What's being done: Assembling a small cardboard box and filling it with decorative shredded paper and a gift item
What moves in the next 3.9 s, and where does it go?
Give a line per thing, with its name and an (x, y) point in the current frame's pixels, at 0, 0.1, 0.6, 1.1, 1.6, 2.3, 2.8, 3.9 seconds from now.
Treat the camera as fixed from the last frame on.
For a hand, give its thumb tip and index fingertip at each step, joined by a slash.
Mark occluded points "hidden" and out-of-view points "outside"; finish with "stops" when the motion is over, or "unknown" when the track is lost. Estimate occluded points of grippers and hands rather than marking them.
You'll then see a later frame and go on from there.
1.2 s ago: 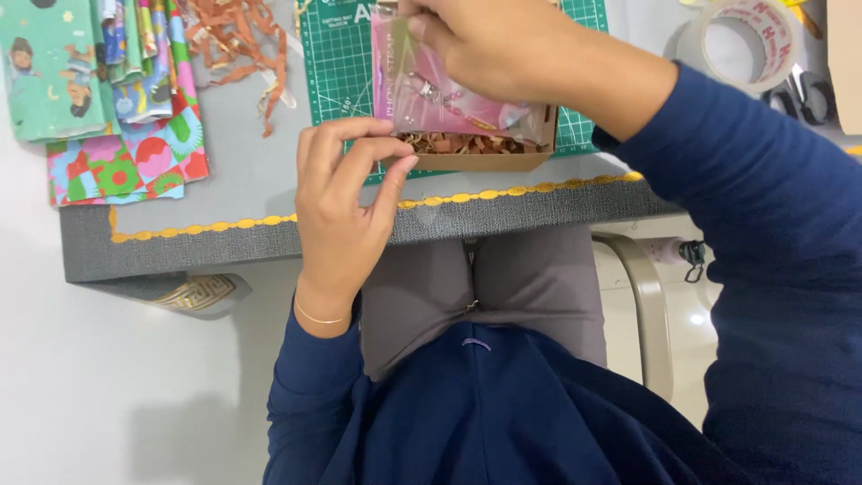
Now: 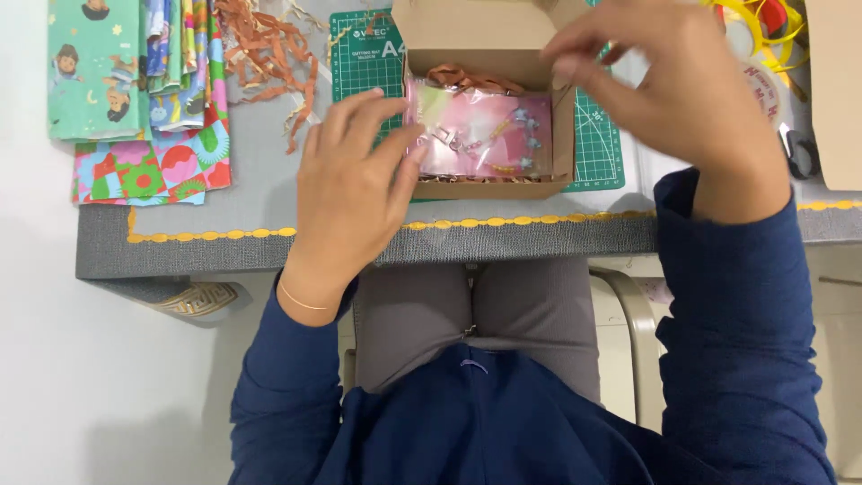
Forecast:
left hand: (418, 144)/(415, 131) (426, 145)/(413, 145) (396, 3)/outside (393, 86)/(378, 56) (376, 67)/(385, 30) (409, 205)/(413, 156) (407, 200)/(404, 159) (412, 194)/(399, 179)
right hand: (561, 61)/(553, 58) (542, 84)/(528, 78) outside (590, 92)/(602, 67) (606, 80)/(599, 55) (591, 181)/(576, 142) (556, 201)/(571, 153) (550, 184)/(563, 163)

